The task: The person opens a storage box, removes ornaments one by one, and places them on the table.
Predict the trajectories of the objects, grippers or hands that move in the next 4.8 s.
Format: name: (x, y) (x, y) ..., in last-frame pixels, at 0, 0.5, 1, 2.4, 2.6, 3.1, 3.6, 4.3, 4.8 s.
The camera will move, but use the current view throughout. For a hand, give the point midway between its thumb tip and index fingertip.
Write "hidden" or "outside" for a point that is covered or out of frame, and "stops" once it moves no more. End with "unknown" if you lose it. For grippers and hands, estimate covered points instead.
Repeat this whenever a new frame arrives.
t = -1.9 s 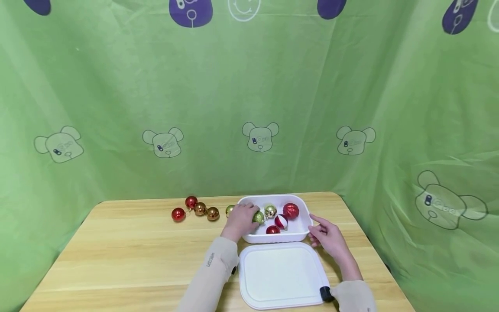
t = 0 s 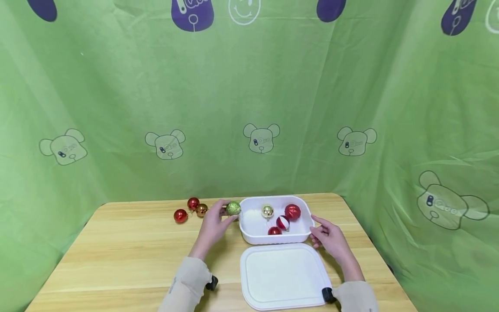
green glitter ball ornament: (233, 208) (224, 218) (223, 224) (229, 229) (234, 228) stops
left hand: (247, 208) (238, 217) (237, 224) (239, 226) (240, 226) (242, 221) (277, 218) (293, 225) (292, 229)

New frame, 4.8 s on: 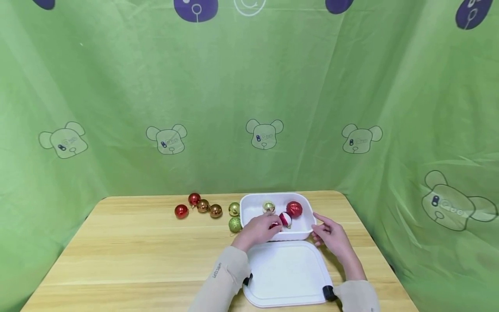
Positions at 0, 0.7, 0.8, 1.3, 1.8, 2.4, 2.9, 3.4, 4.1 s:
shiny red ball ornament: (275, 226) (275, 224) (274, 224) (271, 218) (255, 214) (232, 215) (220, 221) (218, 226) (220, 228)
left hand: (294, 226) (294, 224) (294, 223) (288, 214) (272, 211) (249, 210) (237, 215) (236, 220) (238, 221)

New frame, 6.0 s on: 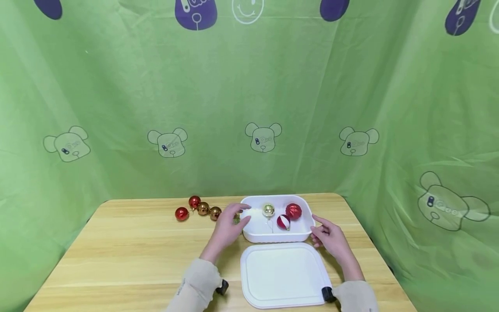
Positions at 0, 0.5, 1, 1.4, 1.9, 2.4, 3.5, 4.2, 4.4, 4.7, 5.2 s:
shiny gold ball ornament: (268, 211) (268, 211) (268, 211) (268, 211) (270, 218) (268, 219) (256, 211) (228, 211) (219, 211) (210, 214) (207, 220)
left hand: (262, 211) (282, 215) (279, 212) (284, 213) (284, 216) (284, 216) (271, 210) (242, 209) (234, 211) (225, 212) (222, 217)

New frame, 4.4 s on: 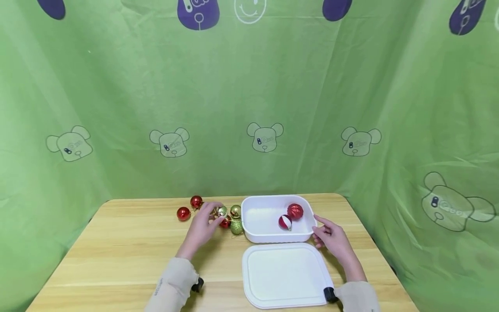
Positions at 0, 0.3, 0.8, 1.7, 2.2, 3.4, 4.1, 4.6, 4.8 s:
shiny gold ball ornament: (221, 211) (212, 214) (209, 220) stops
left hand: (236, 211) (227, 212) (223, 217) (223, 220) (224, 219) (263, 210) (296, 215) (300, 219) (300, 220)

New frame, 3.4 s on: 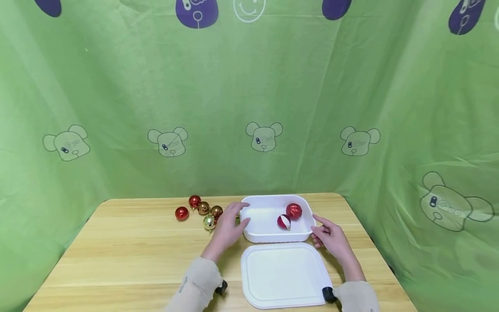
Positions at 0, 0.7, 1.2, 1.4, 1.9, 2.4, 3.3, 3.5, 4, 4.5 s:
red and white ball ornament: (284, 222) (284, 222) (284, 222) (283, 223) (282, 224) (282, 224) (281, 223) (277, 220) (249, 210) (217, 211)
left hand: (262, 210) (295, 215) (299, 218) (299, 219) (297, 222) (299, 222) (298, 219) (295, 218) (264, 206) (232, 205)

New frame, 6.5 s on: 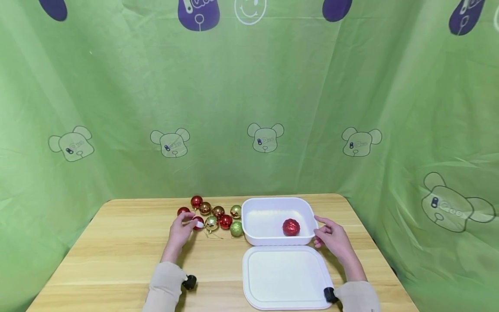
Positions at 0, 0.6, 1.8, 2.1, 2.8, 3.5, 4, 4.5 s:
left hand: (209, 217) (209, 214) (272, 205) (291, 213) (303, 223) (303, 226) (303, 226) (302, 220)

